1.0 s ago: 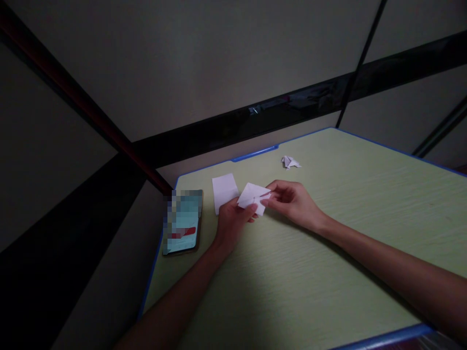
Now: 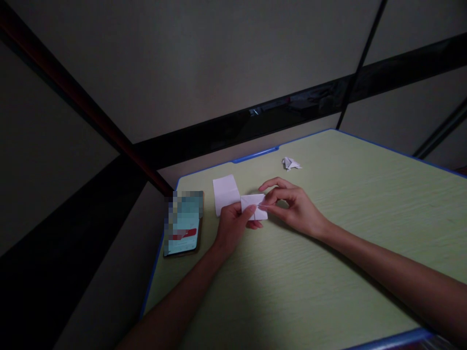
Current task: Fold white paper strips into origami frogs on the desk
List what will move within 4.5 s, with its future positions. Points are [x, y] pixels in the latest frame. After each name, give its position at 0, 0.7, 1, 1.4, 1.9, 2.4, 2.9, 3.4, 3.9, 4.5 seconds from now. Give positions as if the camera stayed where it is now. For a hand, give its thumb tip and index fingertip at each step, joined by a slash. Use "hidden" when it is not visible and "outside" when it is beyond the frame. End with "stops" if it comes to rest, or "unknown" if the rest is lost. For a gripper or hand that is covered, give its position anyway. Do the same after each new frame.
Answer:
left hand: [258, 205]/[260, 214] [256, 206]/[260, 204] [257, 207]/[260, 203] [260, 209]/[262, 205] [253, 204]/[254, 202] [257, 205]/[257, 205] [258, 207]/[257, 207] [261, 211]/[260, 210] stops
right hand: [263, 207]/[267, 214] [264, 208]/[259, 213] [265, 210]/[259, 215] [265, 214]/[258, 220] [263, 205]/[265, 210] [263, 211]/[266, 216] stops

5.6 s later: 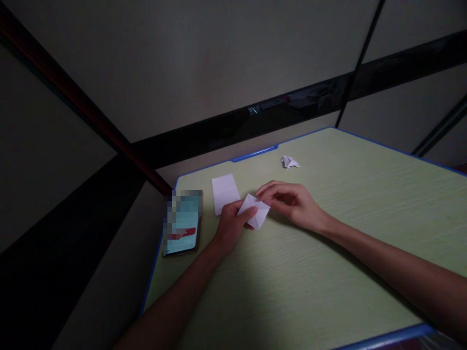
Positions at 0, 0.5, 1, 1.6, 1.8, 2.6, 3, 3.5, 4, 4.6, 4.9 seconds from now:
partly folded white origami paper: [254, 211] [250, 212] [255, 212] [259, 215] [259, 215] [256, 214] [257, 216] [261, 222] [260, 214] [262, 213] [252, 206]
left hand: [259, 208]/[258, 213] [255, 209]/[254, 207] [258, 209]/[256, 216] [261, 210]/[260, 218] [263, 212]/[260, 220] [261, 210]/[259, 219] [264, 211]/[261, 221] [267, 219]/[261, 226] [266, 211]/[265, 219] [268, 216]/[266, 219] [258, 207]/[256, 211]
right hand: [266, 203]/[261, 205] [261, 211]/[259, 213] [259, 206]/[263, 209] [258, 204]/[265, 208] [258, 203]/[264, 208] [259, 206]/[266, 210] [259, 207]/[267, 213] [256, 213]/[272, 220] [260, 199]/[272, 216] [263, 200]/[266, 204] [261, 205]/[264, 201]

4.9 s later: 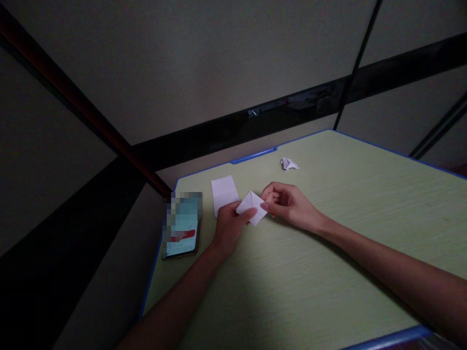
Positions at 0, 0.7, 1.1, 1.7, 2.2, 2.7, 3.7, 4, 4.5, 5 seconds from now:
right hand: [261, 207]/[264, 203] [264, 207]/[264, 198] [261, 208]/[263, 207] [260, 213]/[258, 214] [261, 215]/[260, 213] [260, 209]/[264, 212] [260, 207]/[265, 211] [258, 208]/[263, 210] [256, 208]/[265, 215] [255, 213]/[261, 219]

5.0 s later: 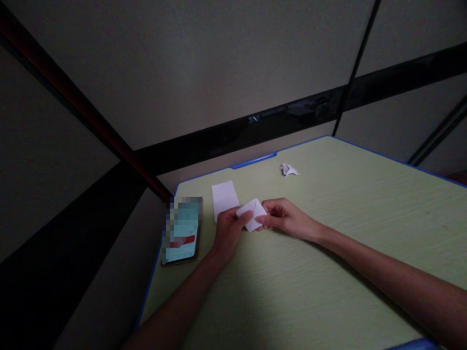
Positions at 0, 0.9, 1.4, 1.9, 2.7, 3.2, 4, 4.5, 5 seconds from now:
partly folded white origami paper: [252, 215] [265, 231] [262, 224] [256, 220] [253, 219] [253, 223] [256, 222] stops
left hand: [254, 212]/[257, 217] [265, 222]/[257, 235] [260, 215]/[248, 233] [259, 215]/[256, 227] [255, 216]/[258, 219] [257, 219]/[257, 223] [262, 220]/[260, 227] [261, 217]/[259, 230] [261, 217]/[260, 231]
right hand: [255, 220]/[261, 226] [260, 239]/[262, 243] [255, 229]/[260, 233] [256, 224]/[260, 220] [262, 215]/[258, 206] [262, 217]/[257, 220] [260, 211]/[262, 214] stops

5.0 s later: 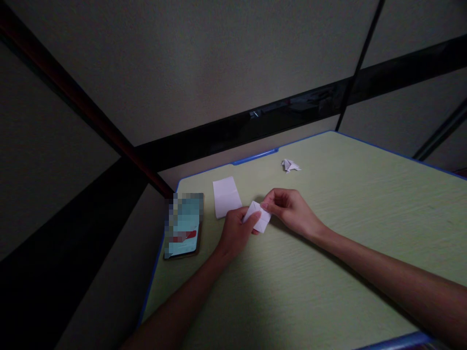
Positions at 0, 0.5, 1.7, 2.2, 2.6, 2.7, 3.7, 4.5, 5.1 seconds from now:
left hand: [262, 213]/[260, 226] [261, 213]/[258, 227] [260, 213]/[259, 220] [260, 215]/[261, 222] [260, 216]/[263, 223] [261, 216]/[263, 223] [265, 215]/[262, 223] [264, 218]/[265, 227] [255, 206]/[256, 217]
right hand: [261, 204]/[265, 209] [262, 206]/[266, 209] [258, 204]/[266, 212] [257, 213]/[267, 215] [257, 206]/[268, 217] [257, 206]/[267, 217] [256, 211]/[268, 217] [259, 213]/[274, 226] [260, 205]/[264, 211]

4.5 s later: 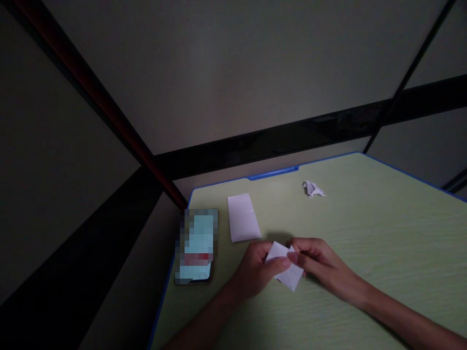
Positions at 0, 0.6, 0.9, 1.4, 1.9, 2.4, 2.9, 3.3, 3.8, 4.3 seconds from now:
partly folded white origami paper: [285, 265] [273, 249] [273, 248] [272, 246] [270, 246] [271, 247] stops
left hand: [291, 260]/[290, 268] [280, 242]/[279, 253] [281, 242]/[277, 254] [276, 239]/[276, 249] [276, 240]/[276, 250] [279, 241]/[277, 252] [284, 247]/[283, 250] [283, 244]/[280, 251] [283, 246]/[282, 253] [285, 249]/[284, 255]
right hand: [286, 254]/[303, 271] [286, 242]/[289, 248] [283, 250]/[290, 245] [292, 232]/[298, 237] [282, 251]/[283, 250] [281, 254]/[287, 251] [283, 249]/[294, 252] [298, 233]/[306, 235] [284, 250]/[280, 245] [285, 249]/[288, 251]

